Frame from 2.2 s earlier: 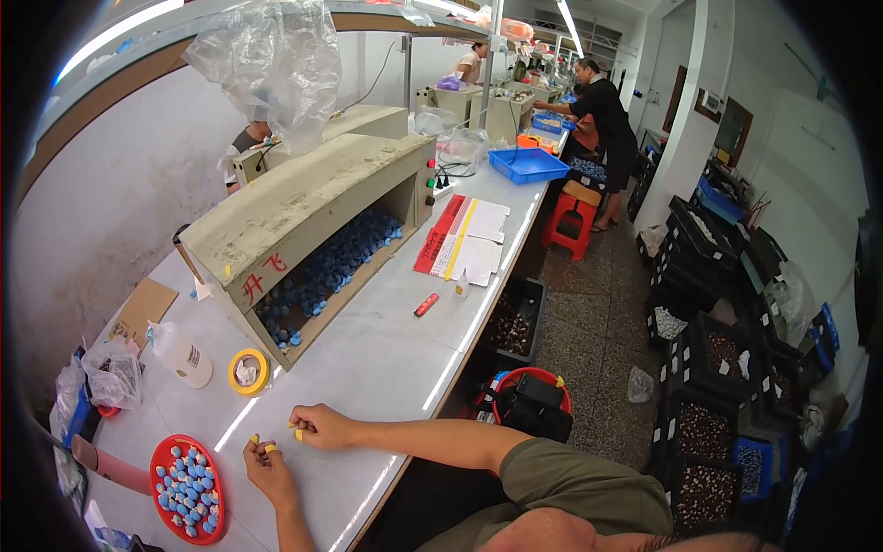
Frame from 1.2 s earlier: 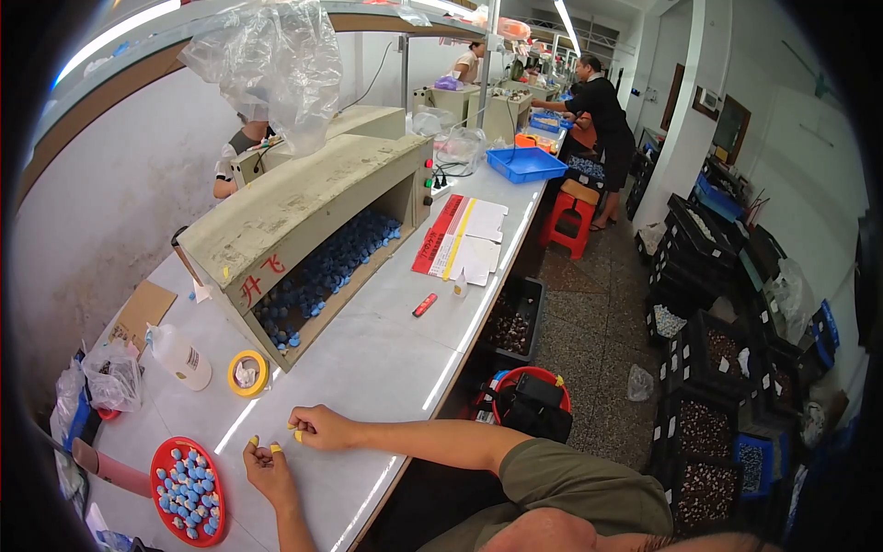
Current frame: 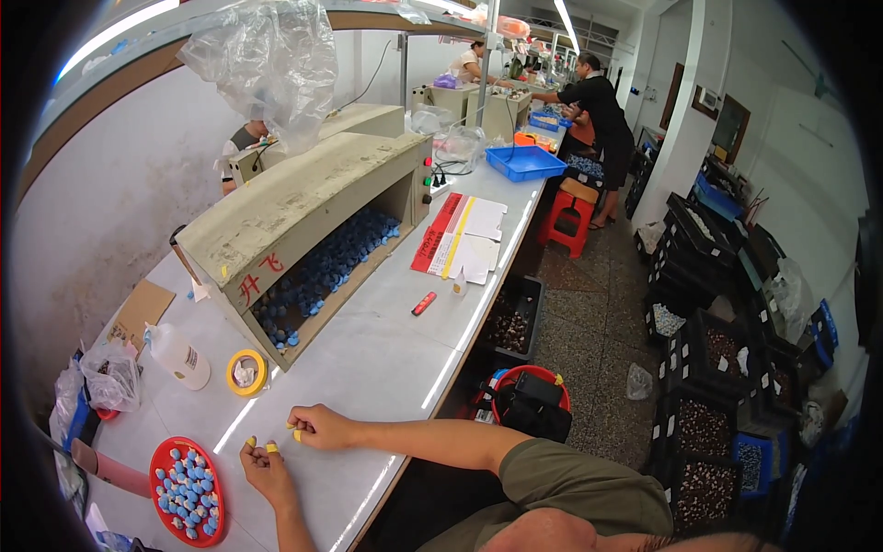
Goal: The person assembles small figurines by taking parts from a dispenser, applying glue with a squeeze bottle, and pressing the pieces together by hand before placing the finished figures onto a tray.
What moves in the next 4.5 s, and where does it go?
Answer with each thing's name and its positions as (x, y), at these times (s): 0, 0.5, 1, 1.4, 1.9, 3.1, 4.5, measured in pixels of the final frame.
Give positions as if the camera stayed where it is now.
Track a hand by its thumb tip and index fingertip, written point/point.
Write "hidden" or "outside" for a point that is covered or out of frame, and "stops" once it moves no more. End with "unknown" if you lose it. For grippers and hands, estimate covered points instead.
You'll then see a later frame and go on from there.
left hand: (270, 445)/(257, 437) (267, 446)/(259, 440) (268, 444)/(254, 436) (270, 444)/(257, 437) (268, 445)/(258, 439) (262, 441)/(275, 451) (273, 441)/(255, 437)

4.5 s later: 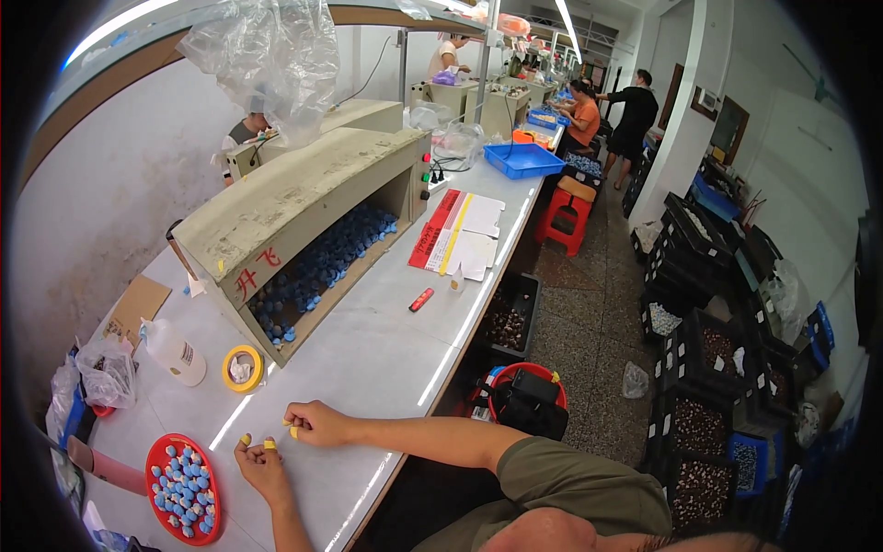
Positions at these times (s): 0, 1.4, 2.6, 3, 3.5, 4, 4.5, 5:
small glue squeeze bottle: (457, 282) (457, 282) (457, 282) (457, 286) (421, 304) (327, 403) (348, 426) (343, 438)
left hand: (268, 439)/(250, 435) (261, 449)/(266, 445) (323, 440)/(325, 431) (311, 438)/(312, 430) (304, 442)/(306, 432) (303, 441)/(303, 430) (325, 441)/(326, 430) (333, 446)/(334, 435)
right hand: (296, 433)/(292, 423) (281, 311)/(277, 294) (370, 388)/(366, 374) (457, 291)/(477, 277) (413, 311)/(423, 301) (327, 410)/(323, 392) (352, 426)/(347, 413) (351, 437)/(345, 426)

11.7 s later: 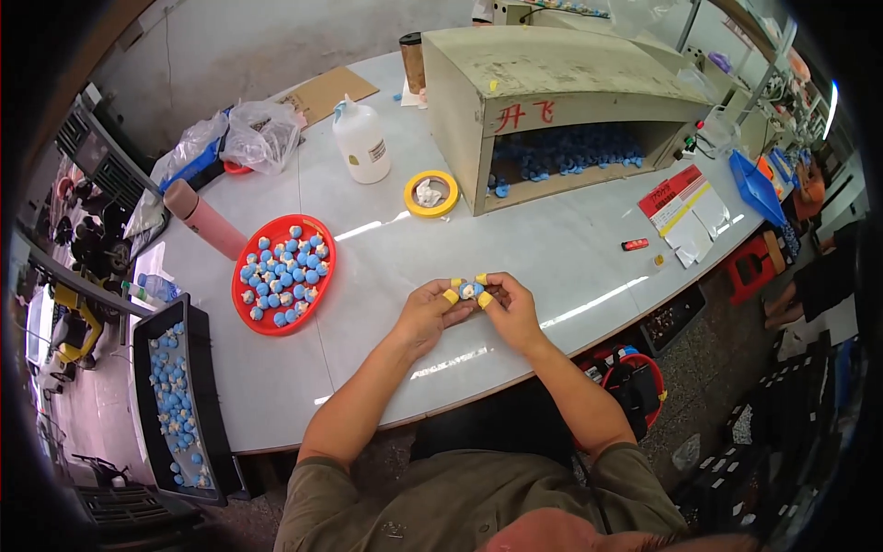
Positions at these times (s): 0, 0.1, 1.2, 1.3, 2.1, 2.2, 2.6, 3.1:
small blue and cream figurine: (470, 290) (471, 290) (483, 302) (483, 302) (484, 303) (483, 303) (482, 303) (467, 297)
left hand: (458, 287)/(464, 283) (459, 288)/(465, 283) (480, 302)/(480, 294) (480, 302)/(480, 295) (480, 304)/(482, 301) (479, 302)/(481, 299) (478, 302)/(481, 299) (460, 296)/(462, 292)
right hand: (482, 295)/(482, 281) (482, 297)/(482, 282) (503, 307)/(493, 291) (503, 306)/(494, 291) (500, 307)/(493, 296) (500, 307)/(493, 296) (499, 304)/(492, 294) (477, 298)/(476, 290)

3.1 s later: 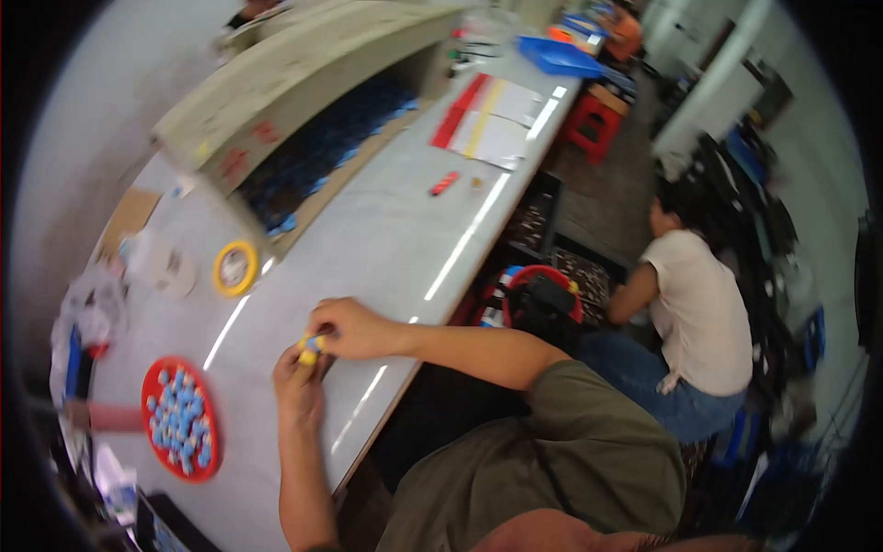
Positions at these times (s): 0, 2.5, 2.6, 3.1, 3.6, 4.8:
small blue and cream figurine: (316, 344) (333, 341) (334, 340) (336, 344) (314, 351) hidden
left hand: (309, 348)/(312, 340) (329, 345)/(330, 337) (330, 345)/(331, 337) (332, 348)/(334, 339) (302, 350)/(316, 349) (291, 351)/(300, 352)
right hand: (323, 340)/(318, 333) (345, 336)/(337, 324) (346, 335)/(337, 324) (346, 339)/(339, 331) (321, 354)/(326, 344) (309, 346)/(313, 347)

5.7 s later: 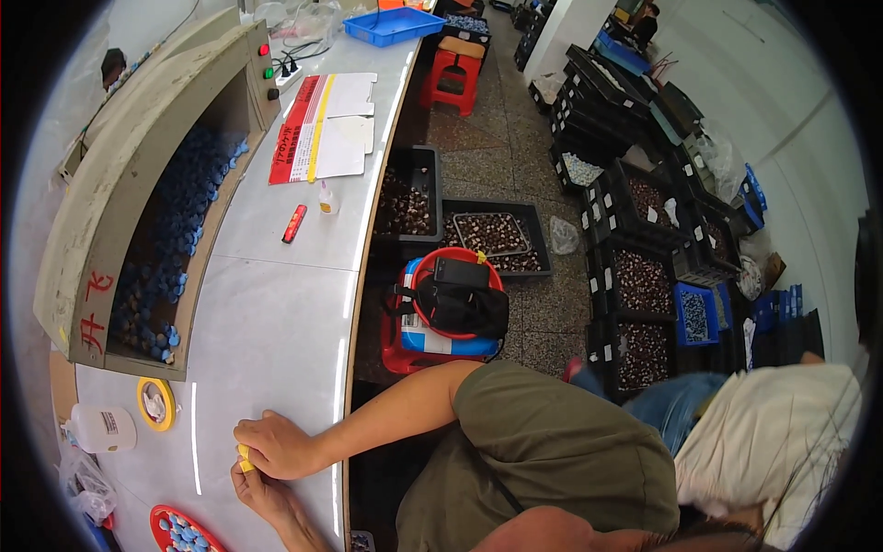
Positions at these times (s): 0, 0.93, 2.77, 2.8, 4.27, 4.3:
left hand: (243, 459)/(248, 454) (240, 455)/(247, 453) (228, 454)/(233, 448) (225, 454)/(229, 448) (264, 437)/(261, 429) (265, 437)/(261, 429)
right hand: (250, 448)/(254, 446) (249, 443)/(252, 443) (235, 441)/(237, 435) (232, 440)/(235, 435) (267, 420)/(261, 423) (267, 420)/(262, 422)

